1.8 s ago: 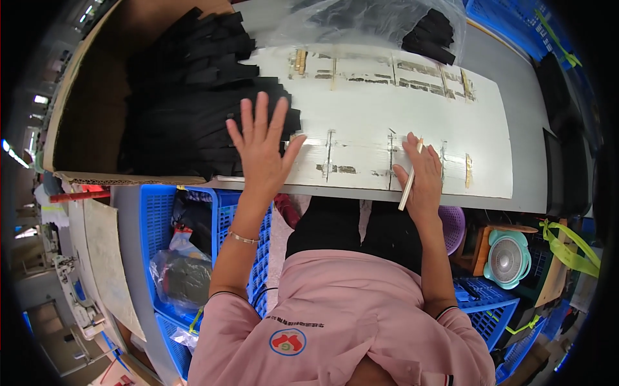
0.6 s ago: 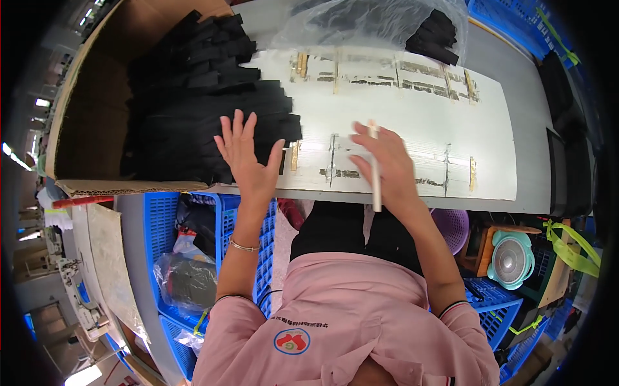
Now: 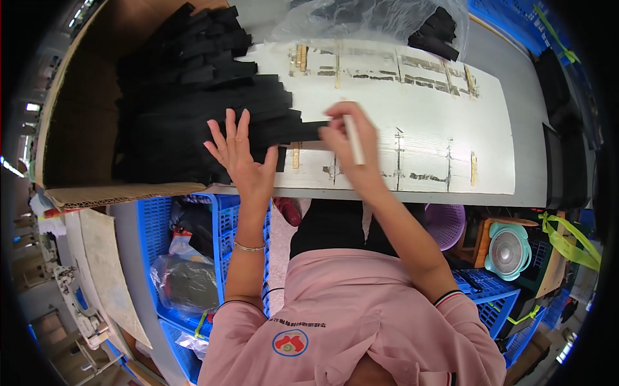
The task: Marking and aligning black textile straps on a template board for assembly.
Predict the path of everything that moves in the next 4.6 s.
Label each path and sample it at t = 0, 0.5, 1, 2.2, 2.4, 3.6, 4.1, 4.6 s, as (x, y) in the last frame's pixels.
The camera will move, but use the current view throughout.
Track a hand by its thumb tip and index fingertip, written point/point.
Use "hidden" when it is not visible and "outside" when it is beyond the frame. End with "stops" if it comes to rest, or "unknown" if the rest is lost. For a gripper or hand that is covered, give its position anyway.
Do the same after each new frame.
white marking pencil: (353, 137) (491, 185) (506, 190) (476, 195) (459, 186) (374, 157) (407, 166) (430, 161)
black zipper strap: (256, 135) (386, 161) (404, 164) (400, 160) (389, 160) (386, 160) (384, 159) (390, 159)
left hand: (271, 145)/(247, 112) (354, 194)/(346, 160) (346, 192)/(328, 158) (336, 191)/(321, 158) (341, 192)/(324, 158) stops
right hand: (325, 133)/(329, 117) (472, 175)/(479, 160) (493, 177)/(501, 162) (470, 172)/(476, 161) (439, 160)/(432, 143) (344, 156)/(344, 163) (375, 159)/(371, 167) (407, 148)/(404, 155)

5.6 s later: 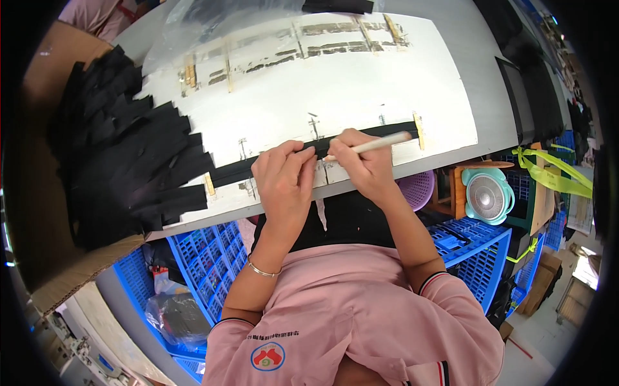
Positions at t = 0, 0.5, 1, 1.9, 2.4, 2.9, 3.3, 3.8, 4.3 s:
white marking pencil: (370, 146) (425, 126) (412, 128) (433, 131) (386, 119) (285, 124) (228, 163) (356, 168) (412, 165)
black zipper strap: (318, 149) (325, 147) (327, 149) (315, 149) (293, 103) (281, 53) stops
black zipper strap: hidden hidden hidden hidden hidden (119, 256) (119, 236) (223, 194) (310, 152)
left hand: (310, 160)/(310, 153) (318, 157)/(318, 148) (368, 141)/(372, 135) (395, 295)/(416, 263) outside outside (180, 257)/(162, 247) (259, 179)/(254, 155) (285, 184)/(271, 154)
right hand: (334, 144)/(333, 153) (396, 118)/(392, 123) (385, 122)/(385, 126) (400, 115)/(388, 111) (357, 115)/(374, 97) (264, 108)/(263, 95) (215, 159)/(207, 148) (355, 155)/(349, 149) (391, 157)/(404, 148)

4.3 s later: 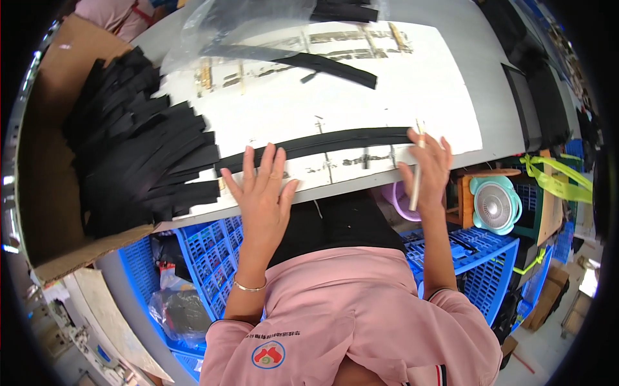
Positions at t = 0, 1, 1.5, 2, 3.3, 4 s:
white marking pencil: (418, 169) (300, 140) (299, 144) (294, 149) (366, 133) (421, 136)
black zipper strap: (313, 144) (280, 158) (274, 159) (288, 155) (318, 148) (323, 147)
left hand: (295, 183)/(282, 153) (278, 187)/(257, 160) (278, 188)/(257, 159) (278, 188)/(256, 162) (319, 156)/(319, 148) (316, 157)/(316, 149)
right hand: (397, 161)/(410, 152) (269, 143)/(268, 145) (269, 144)/(272, 148) (263, 155)/(269, 163) (337, 128)/(336, 138) (393, 128)/(382, 135)

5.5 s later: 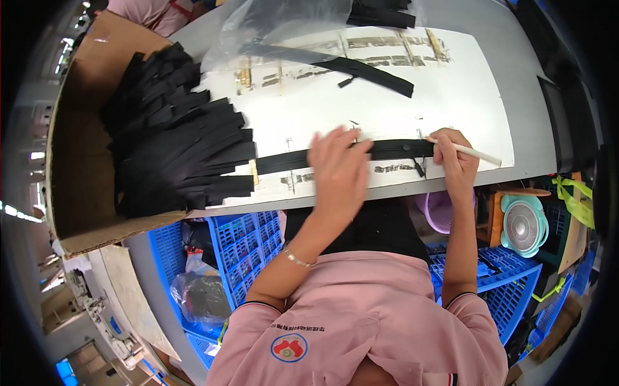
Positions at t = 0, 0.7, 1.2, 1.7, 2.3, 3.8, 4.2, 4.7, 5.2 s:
white marking pencil: (464, 151) (431, 116) (387, 183) (453, 178) (457, 175) (328, 152) (401, 138) (394, 140) (400, 140)
black zipper strap: (366, 151) (352, 87) (362, 87) stops
black zipper strap: hidden (190, 154) (286, 164) (357, 149) (355, 150) hidden (349, 152) stops
left hand: (359, 159)/(365, 144) (246, 149)/(245, 141) (361, 141)/(370, 122) (254, 142)/(251, 130) (303, 188)/(284, 160) unknown
right hand: (437, 138)/(430, 142) (410, 102)/(423, 97) (375, 173)/(376, 162) (441, 162)/(444, 152) (450, 160)/(449, 150) (298, 157)/(300, 162) (367, 134)/(361, 141) (366, 134)/(362, 141) (367, 138)/(366, 147)

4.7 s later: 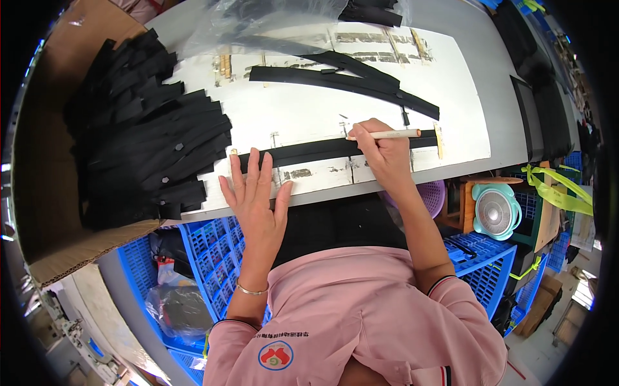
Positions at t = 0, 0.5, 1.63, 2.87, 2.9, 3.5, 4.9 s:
white marking pencil: (384, 135) (391, 136) (438, 133) (438, 144) (432, 145) (417, 129) (353, 144)
black zipper strap: (339, 148) (338, 147) (344, 146) (345, 146) (344, 146) (335, 72) (348, 77)
black zipper strap: hidden hidden hidden hidden hidden (231, 162) (337, 147)
left hand: (287, 184)/(270, 156) (335, 155)/(335, 149) (371, 151)/(371, 143) (254, 146)/(253, 129) (232, 146)/(232, 130) (325, 155)/(326, 137) (299, 189)/(271, 157)
right hand: (356, 129)/(351, 136) (358, 133)/(355, 142) (413, 127)/(411, 133) (406, 133)/(409, 129) (400, 136)/(407, 129) (401, 113)/(404, 105) (314, 145)/(307, 143)

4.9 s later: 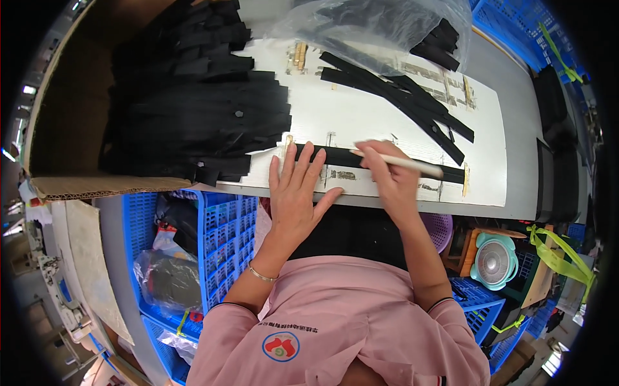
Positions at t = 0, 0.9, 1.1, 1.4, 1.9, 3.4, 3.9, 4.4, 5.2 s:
white marking pencil: (399, 161) (364, 152) (360, 153) (426, 161) (422, 158) (467, 167) (463, 168) (457, 166) (473, 177)
black zipper strap: (379, 161) (382, 163) (381, 162) (380, 163) (382, 163) (392, 164) (386, 166) (382, 164) (393, 123)
left hand: (335, 191)/(319, 154) (337, 190)/(321, 155) (336, 191)/(321, 155) (333, 190)/(319, 156) (342, 188)/(331, 154) (392, 173)/(395, 165) (426, 175)/(429, 169) (423, 174)/(426, 167) (378, 157)/(378, 131)
right hand: (365, 152)/(358, 149) (336, 154)/(334, 158) (334, 157)/(332, 161) (397, 151)/(390, 154) (399, 149)/(395, 154) (452, 158)/(443, 164) (448, 159)/(440, 162) (440, 163)/(436, 171) (458, 164)/(449, 168)

